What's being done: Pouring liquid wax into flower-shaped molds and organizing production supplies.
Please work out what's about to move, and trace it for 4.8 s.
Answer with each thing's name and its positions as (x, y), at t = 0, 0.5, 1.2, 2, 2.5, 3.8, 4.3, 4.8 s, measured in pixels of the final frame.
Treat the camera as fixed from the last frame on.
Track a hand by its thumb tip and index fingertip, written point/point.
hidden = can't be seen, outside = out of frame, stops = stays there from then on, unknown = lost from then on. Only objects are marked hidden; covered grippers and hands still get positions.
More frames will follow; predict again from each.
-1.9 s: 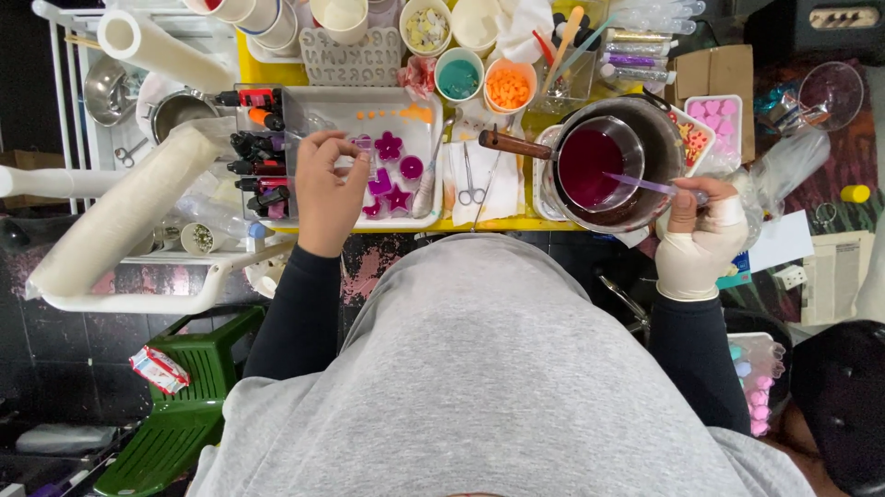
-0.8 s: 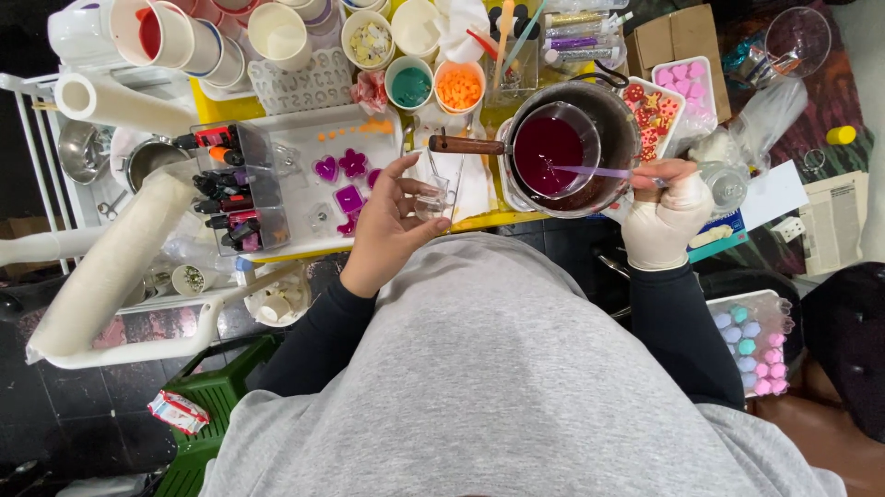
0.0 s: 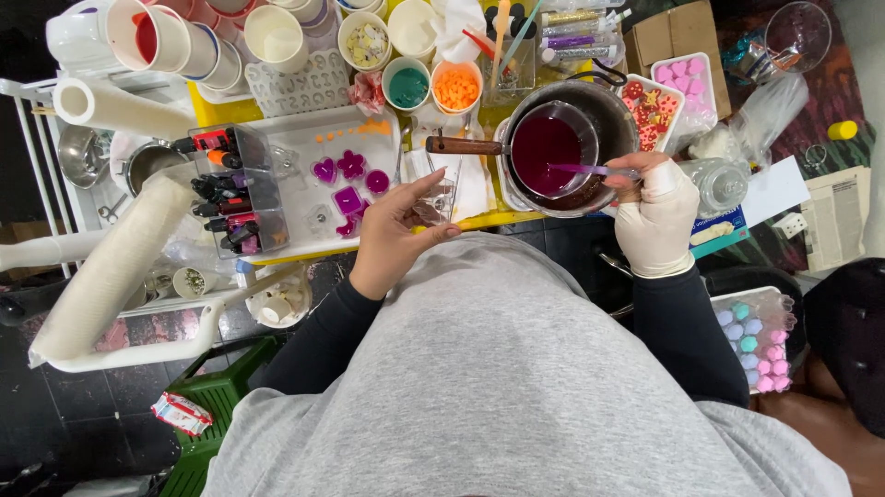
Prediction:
clear plastic pipette: (595, 170) (592, 168) (594, 159) (594, 154) (593, 151) (678, 173) (616, 208) (569, 225)
clear triangle mold: (436, 203) (449, 204) (459, 207) (462, 204) (463, 203) (510, 192) (504, 199) (502, 201)
left hand: (459, 232)/(444, 171) (469, 228)/(456, 187) (480, 229)/(470, 189) (485, 228)/(473, 188) (487, 226)/(475, 187) (525, 218)/(514, 168) (521, 225)/(504, 177) (523, 227)/(507, 180)
right hand: (616, 172)/(618, 163) (604, 173)/(615, 159) (634, 160)/(639, 160) (624, 151)/(630, 149) (623, 159)/(629, 145) (785, 188)/(757, 174) (675, 242)/(679, 212) (566, 276)/(594, 240)

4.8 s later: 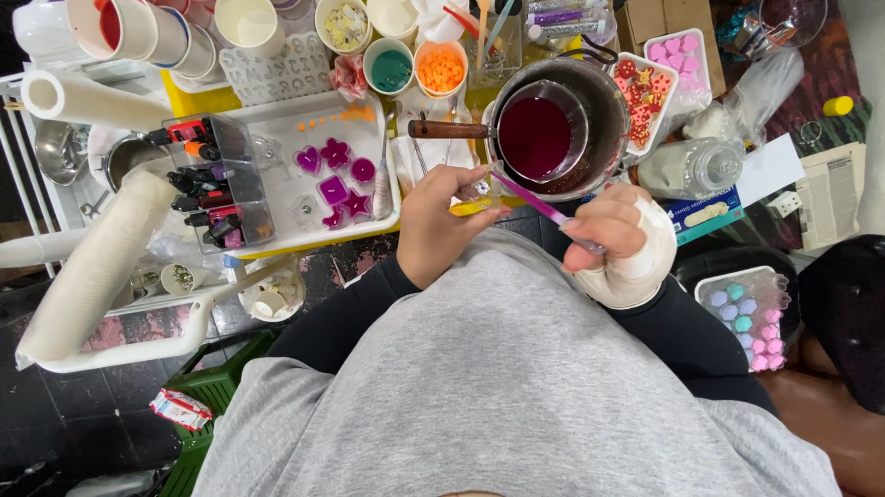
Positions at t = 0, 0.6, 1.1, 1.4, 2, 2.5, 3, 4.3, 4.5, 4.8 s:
clear plastic pipette: (548, 211) (537, 220) (543, 207) (545, 205) (554, 174) (558, 165) (554, 156) (562, 164) (567, 165) (568, 171)
clear triangle mold: (483, 188) (481, 189) (482, 189) (485, 189) (486, 192) (484, 193) (486, 201) stops
left hand: (505, 215)/(487, 166) (504, 213)/(483, 174) (504, 214)/(482, 173) (505, 213)/(483, 172) (506, 217)/(485, 174) (506, 218)/(482, 177) (508, 226)/(491, 179) (500, 235)/(489, 183) stops
right hand: (546, 264)/(574, 226) (530, 272)/(557, 236) (539, 252)/(572, 219) (544, 241)/(572, 212) (596, 176)/(600, 160) (605, 162)/(609, 150) (598, 141)/(592, 133) (605, 153)/(611, 132) (614, 156)/(620, 137) (613, 168)/(616, 147)

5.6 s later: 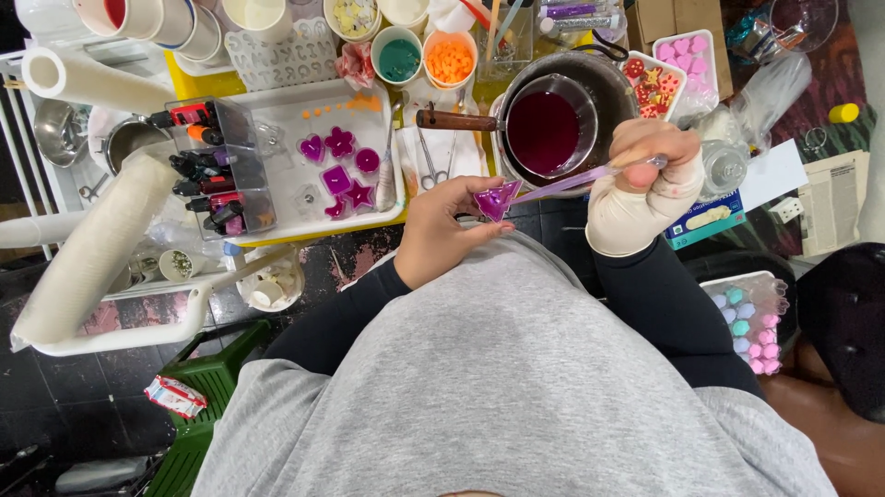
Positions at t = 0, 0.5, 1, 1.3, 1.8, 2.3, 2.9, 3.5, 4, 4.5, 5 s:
clear plastic pipette: (588, 177) (611, 166) (650, 140) (633, 136) (632, 128) (633, 133) (627, 135) (626, 136) (622, 135) (625, 142) (602, 138)
clear triangle mold: (495, 199) (476, 188) (387, 178) (317, 180) (270, 171) (272, 161) (280, 156) (288, 153) (294, 159) stops
clear butterfly mold: (272, 139) (272, 139) (272, 139) (272, 139) (272, 139) (272, 139) (272, 139) (272, 139) (272, 139) (274, 137) (317, 136)
left hand: (510, 228)/(502, 179) (490, 217)/(485, 165) (416, 202)/(394, 156) (357, 195)/(329, 158) (304, 177)/(275, 153) (305, 166)/(273, 155) (311, 161)/(278, 157) (320, 168)/(284, 146) (276, 167)/(270, 140) (275, 156)/(278, 154) (320, 147)/(322, 142)
right hand: (629, 179)/(635, 157) (682, 175)/(682, 143) (728, 150)/(716, 136) (709, 133)/(693, 131) (705, 119)/(688, 120) (705, 124)/(686, 131) (697, 125)/(680, 132) (696, 127)/(681, 131) (685, 131)/(677, 132) (686, 138)/(679, 136) (645, 139)/(659, 134)

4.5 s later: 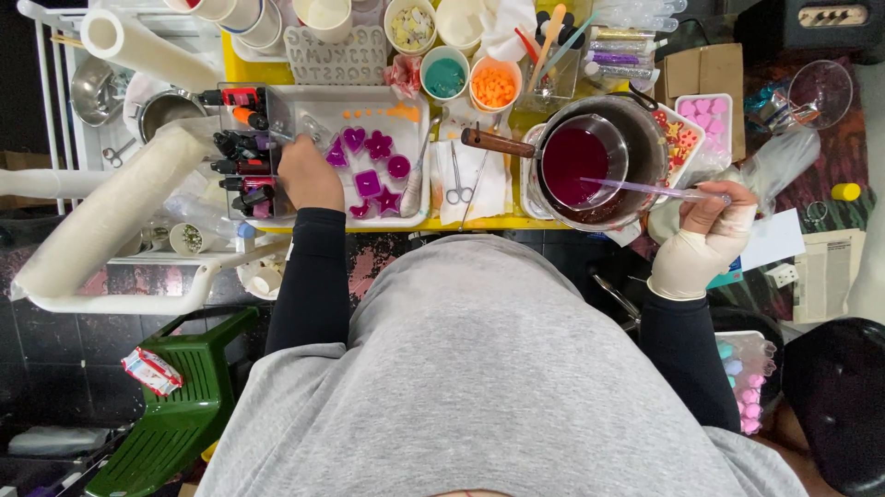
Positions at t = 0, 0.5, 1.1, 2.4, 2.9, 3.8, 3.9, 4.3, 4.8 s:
clear plastic pipette: (655, 189) (633, 182) (614, 187) (625, 180) (621, 179) (617, 174) (614, 172) (629, 187) (687, 214)
clear butterfly mold: (310, 131) (360, 138) (415, 167) (474, 216) (480, 218) (484, 213) (484, 211) (501, 204) (514, 203)
left hand: (309, 150)/(311, 148) (362, 150)/(365, 146) (383, 157)/(397, 180) (468, 240)/(472, 196) (472, 238)/(472, 199) (477, 240)/(478, 195) (481, 239)/(479, 183) (497, 228)/(495, 186) (506, 228)/(505, 180)
right hand: (715, 194)/(707, 191) (675, 189)/(688, 187) (645, 220)/(667, 214) (675, 207)/(670, 183) (673, 196)/(662, 178) (680, 192)/(668, 168) (685, 192)/(672, 170) (680, 208)/(686, 189) (753, 240)/(749, 223)

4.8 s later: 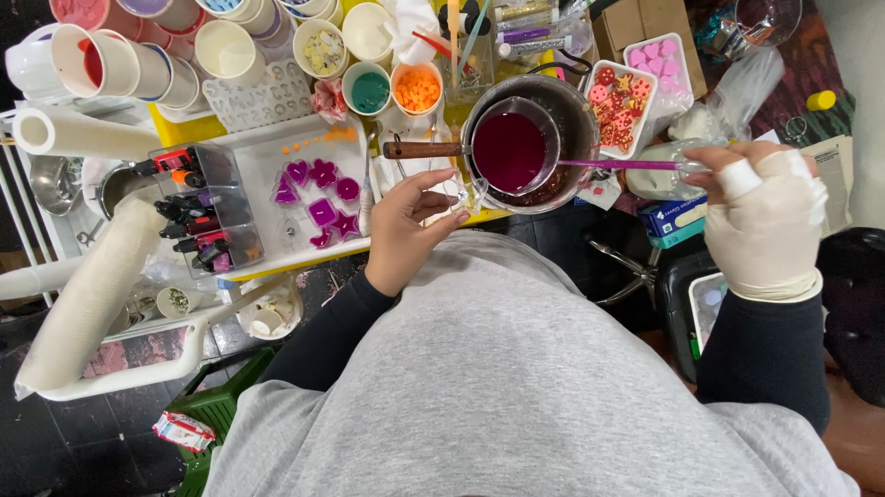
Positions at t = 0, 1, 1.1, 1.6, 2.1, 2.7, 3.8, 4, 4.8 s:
clear plastic pipette: (636, 164) (530, 193) (527, 193) (508, 192) (505, 198) (510, 207) (514, 216) (513, 218) (507, 225)
clear butterfly mold: (466, 191) (477, 196) (475, 196) (461, 197) (459, 198) (464, 209) (465, 215) stops
left hand: (464, 217)/(452, 170) (475, 219)/(461, 174) (476, 220)/(458, 173) (467, 221)/(446, 177) (464, 223)/(443, 181) (469, 234)/(451, 188) (470, 238)/(452, 191) stops
right hand: (706, 176)/(696, 161) (587, 192)/(579, 173) (585, 189)/(574, 173) (559, 197)/(554, 175) (555, 202)/(548, 182) (554, 207)/(547, 186) (560, 198)/(545, 198) (565, 213)/(540, 199) (565, 226)/(522, 207)

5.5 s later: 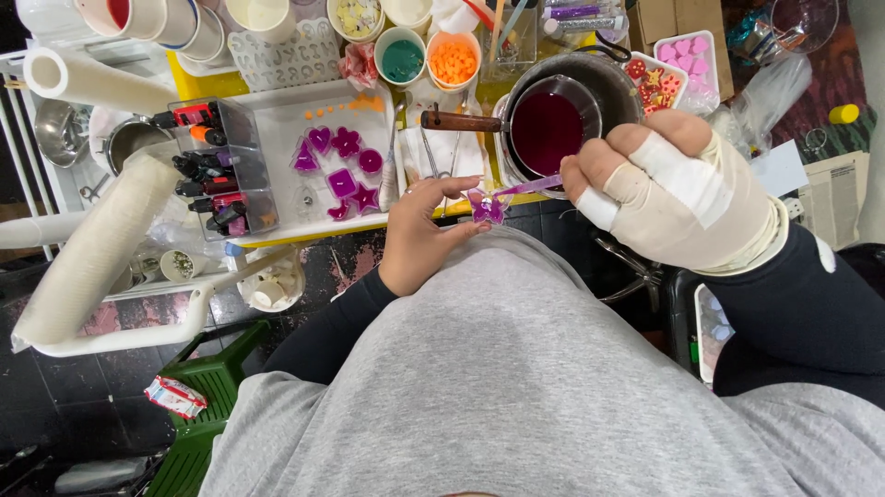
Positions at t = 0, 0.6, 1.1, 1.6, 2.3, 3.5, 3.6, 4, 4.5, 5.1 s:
clear plastic pipette: (542, 184) (549, 187) (557, 191) (592, 175) (604, 141) (598, 132) (607, 130) (637, 150) (576, 222) (548, 214)
clear butterfly mold: (488, 204) (486, 200) (483, 195) (485, 187) (484, 183) (484, 185) (484, 184) (495, 175) (512, 170) (505, 171)
left hand: (489, 233)/(476, 180) (488, 227)/(476, 175) (487, 222)/(471, 171) (486, 215)/(472, 164) (486, 209)/(472, 160) (487, 210)/(473, 161) (487, 210)/(473, 160) (499, 199)/(484, 153) (515, 195)/(499, 149) (506, 195)/(489, 148)
right hand: (594, 183)/(564, 162) (600, 180)/(582, 173) (607, 180)/(596, 185) (648, 168)/(649, 171) (619, 157)/(631, 144) (623, 147)/(639, 131) (632, 148)/(649, 138) (660, 177)/(676, 173) (575, 301)/(605, 271) (531, 273)/(553, 253)

